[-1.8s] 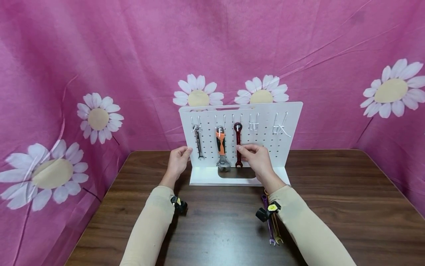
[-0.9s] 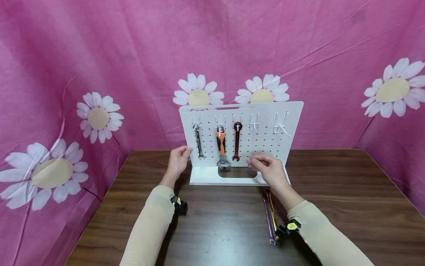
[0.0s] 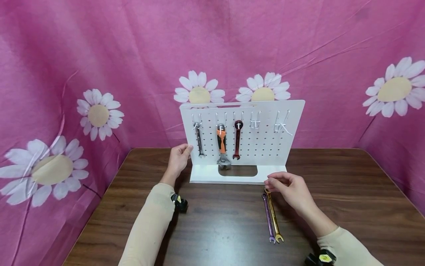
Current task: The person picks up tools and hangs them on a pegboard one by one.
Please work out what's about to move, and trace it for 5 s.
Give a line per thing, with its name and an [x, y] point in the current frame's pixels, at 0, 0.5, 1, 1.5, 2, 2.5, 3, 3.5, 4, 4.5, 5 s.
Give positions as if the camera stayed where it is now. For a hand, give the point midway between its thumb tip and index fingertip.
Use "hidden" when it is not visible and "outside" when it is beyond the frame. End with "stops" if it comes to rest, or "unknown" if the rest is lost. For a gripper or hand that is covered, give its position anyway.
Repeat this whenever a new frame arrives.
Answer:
gold combination wrench: [273, 214] [273, 214] [273, 214] [273, 214] [275, 213] [277, 213] [279, 212] [277, 202] [274, 194] [271, 185] [269, 174]
right hand: [274, 180] [280, 195] [281, 210] [279, 217] [280, 217] [283, 217] [280, 214] [278, 204] [276, 194] [272, 185] [272, 174]

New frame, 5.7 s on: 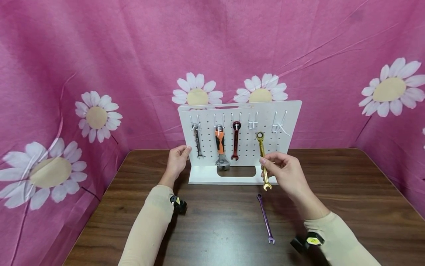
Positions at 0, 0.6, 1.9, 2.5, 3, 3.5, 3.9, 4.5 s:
gold combination wrench: [264, 162] [259, 154] [253, 143] [251, 139] stops
right hand: [266, 162] [261, 155] [257, 145] [263, 155] [267, 167] [270, 178] [272, 188] [270, 203]

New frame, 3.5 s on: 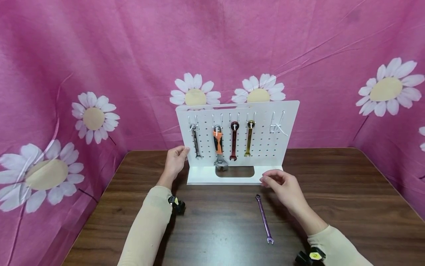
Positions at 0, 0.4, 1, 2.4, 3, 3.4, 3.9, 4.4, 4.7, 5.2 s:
purple combination wrench: [264, 219] [264, 219] [264, 219] [264, 218] [268, 218] [269, 216] [269, 209] [273, 202] [274, 196] [274, 187]
right hand: [269, 178] [270, 188] [268, 203] [267, 218] [268, 217] [268, 214] [270, 206] [274, 197] [276, 192] [277, 183]

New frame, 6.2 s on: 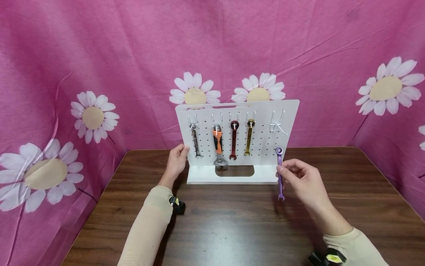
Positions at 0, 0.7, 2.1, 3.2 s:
purple combination wrench: [280, 174] [287, 165] [283, 153] [274, 140]
right hand: [283, 169] [291, 161] [287, 148] [279, 144]

